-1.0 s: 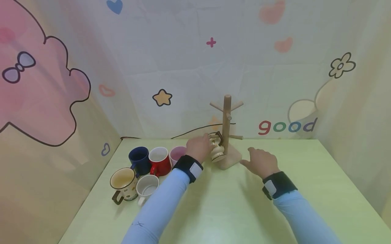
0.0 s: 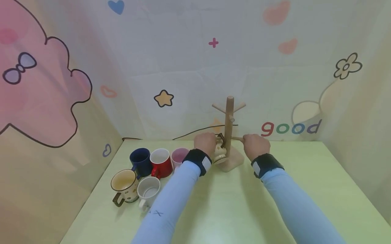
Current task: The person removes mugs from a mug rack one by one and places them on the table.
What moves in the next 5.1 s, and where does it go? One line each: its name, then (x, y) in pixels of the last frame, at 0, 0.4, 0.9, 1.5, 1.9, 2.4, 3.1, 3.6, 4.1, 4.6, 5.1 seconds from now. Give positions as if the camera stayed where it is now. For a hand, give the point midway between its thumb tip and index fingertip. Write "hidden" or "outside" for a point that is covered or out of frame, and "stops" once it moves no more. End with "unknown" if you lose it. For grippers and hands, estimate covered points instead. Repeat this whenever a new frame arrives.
cream patterned mug with brown handle: (219, 150) (224, 153) (228, 155) (232, 157) (231, 157) (222, 156) (221, 155) (224, 155) (226, 156) (231, 156) (236, 156)
left hand: (214, 140) (217, 143) (222, 147) (230, 147) (226, 149) (211, 147) (209, 146) (214, 136) (216, 134) (215, 136) (217, 140)
right hand: (244, 142) (245, 139) (246, 135) (247, 134) (242, 137) (225, 149) (229, 150) (233, 150) (237, 151) (241, 148) (244, 145)

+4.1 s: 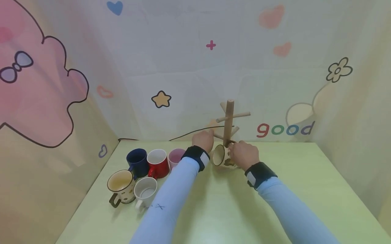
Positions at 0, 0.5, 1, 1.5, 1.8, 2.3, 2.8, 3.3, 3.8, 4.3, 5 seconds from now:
cream patterned mug with brown handle: (223, 156) (227, 157) (232, 156) (235, 156) stops
left hand: (213, 135) (212, 137) (214, 141) (216, 143) (216, 144) (216, 144) (216, 144) (216, 144) (213, 149) (213, 160) (212, 177)
right hand: (233, 151) (237, 148) (240, 145) (241, 143) (241, 143) (241, 142) (241, 141) (241, 141) (245, 141) (252, 148) (243, 155)

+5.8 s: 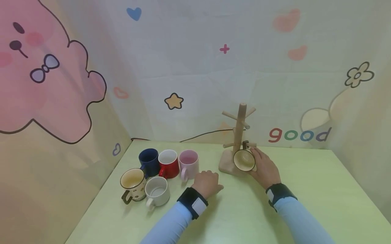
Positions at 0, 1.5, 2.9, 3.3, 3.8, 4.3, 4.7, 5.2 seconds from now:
cream patterned mug with brown handle: (245, 159) (250, 159) (261, 178) (253, 189) (245, 202) (243, 214) (244, 214) (240, 203)
left hand: (220, 180) (220, 182) (218, 186) (222, 183) (230, 182) (234, 197) (231, 199) (228, 196)
right hand: (248, 158) (252, 159) (261, 172) (252, 181) (244, 193) (243, 202) (244, 201) (247, 189)

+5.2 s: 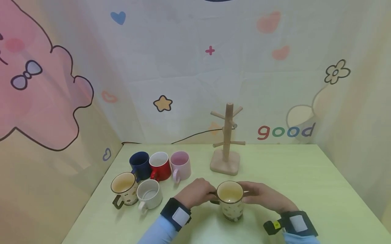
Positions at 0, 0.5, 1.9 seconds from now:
cream patterned mug with brown handle: (231, 200) (213, 186) hidden
left hand: (219, 194) (206, 186) unknown
right hand: (237, 187) (249, 187) unknown

